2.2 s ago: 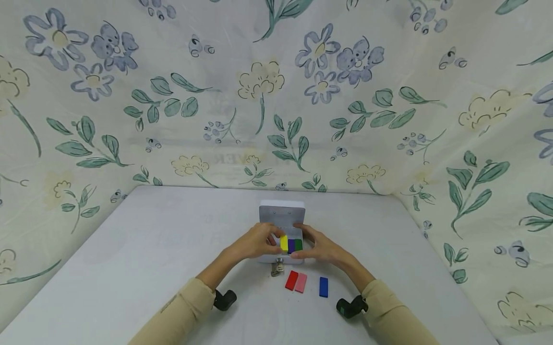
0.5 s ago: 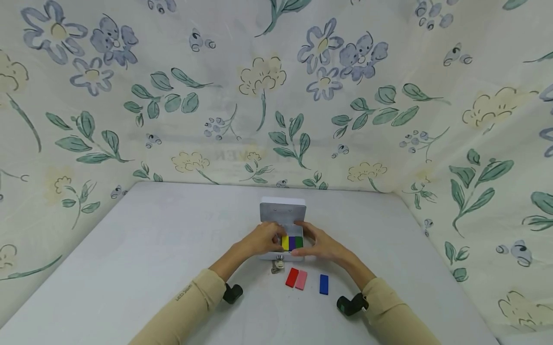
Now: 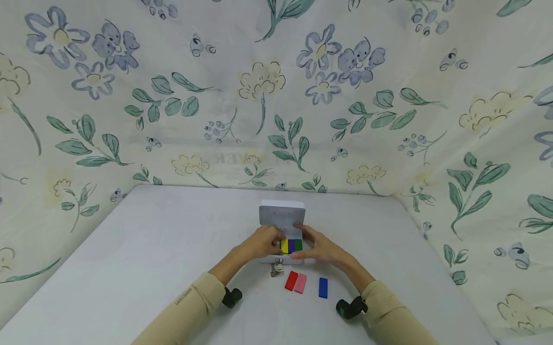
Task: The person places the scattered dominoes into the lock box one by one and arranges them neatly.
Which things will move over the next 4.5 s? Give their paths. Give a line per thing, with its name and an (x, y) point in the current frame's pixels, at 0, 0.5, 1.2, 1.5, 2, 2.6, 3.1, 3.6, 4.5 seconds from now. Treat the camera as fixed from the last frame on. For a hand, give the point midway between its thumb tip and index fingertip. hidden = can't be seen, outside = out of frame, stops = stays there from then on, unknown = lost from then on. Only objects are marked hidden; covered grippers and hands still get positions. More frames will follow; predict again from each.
left hand: (276, 247) (276, 247) (276, 247) (275, 246) (273, 248) (272, 253) (278, 260) (278, 267) (282, 280)

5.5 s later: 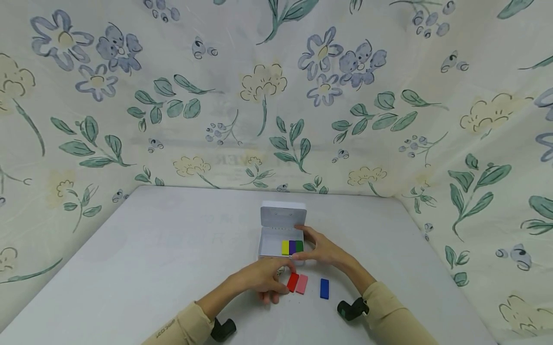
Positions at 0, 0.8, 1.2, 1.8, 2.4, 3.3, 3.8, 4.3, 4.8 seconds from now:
red domino: (293, 283) (292, 282) (291, 282) (284, 271) (277, 259) (278, 243) (276, 241) (278, 244) (279, 245)
left hand: (284, 285) (283, 285) (282, 284) (275, 273) (268, 260) (268, 245) (267, 243) (268, 245) (269, 248)

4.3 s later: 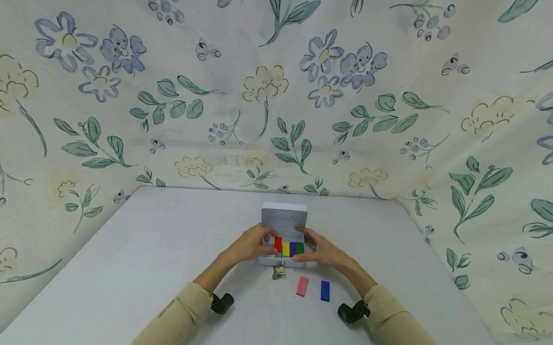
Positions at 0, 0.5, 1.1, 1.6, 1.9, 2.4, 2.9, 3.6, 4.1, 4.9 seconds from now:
left hand: (268, 246) (269, 248) (270, 248) (271, 248) (270, 249) (270, 249) (271, 250) (269, 249) (273, 252) (289, 277)

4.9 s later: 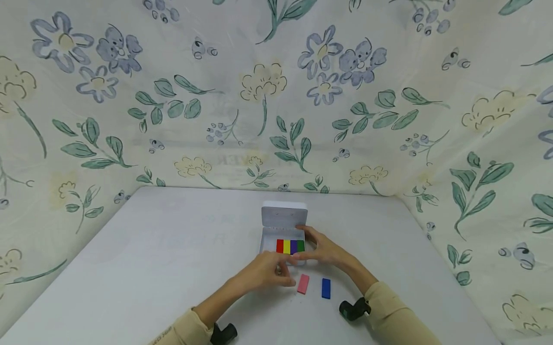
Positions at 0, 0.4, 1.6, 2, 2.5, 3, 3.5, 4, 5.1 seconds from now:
pink domino: (303, 284) (303, 284) (303, 286) (303, 284) (302, 281) (300, 279) (292, 266) (272, 246) (273, 243)
left hand: (288, 275) (290, 281) (293, 289) (293, 286) (293, 283) (292, 280) (281, 270) (262, 249) (263, 244)

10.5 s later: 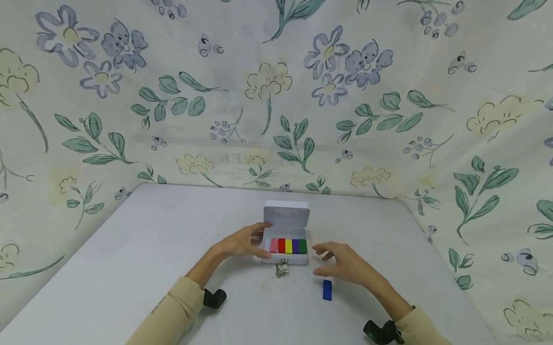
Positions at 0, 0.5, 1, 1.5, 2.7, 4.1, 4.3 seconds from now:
blue domino: (327, 289) (327, 289) (327, 289) (327, 288) (326, 279) (302, 252) (297, 248)
right hand: (304, 260) (314, 277) (317, 288) (317, 289) (316, 281) (293, 253) (287, 250)

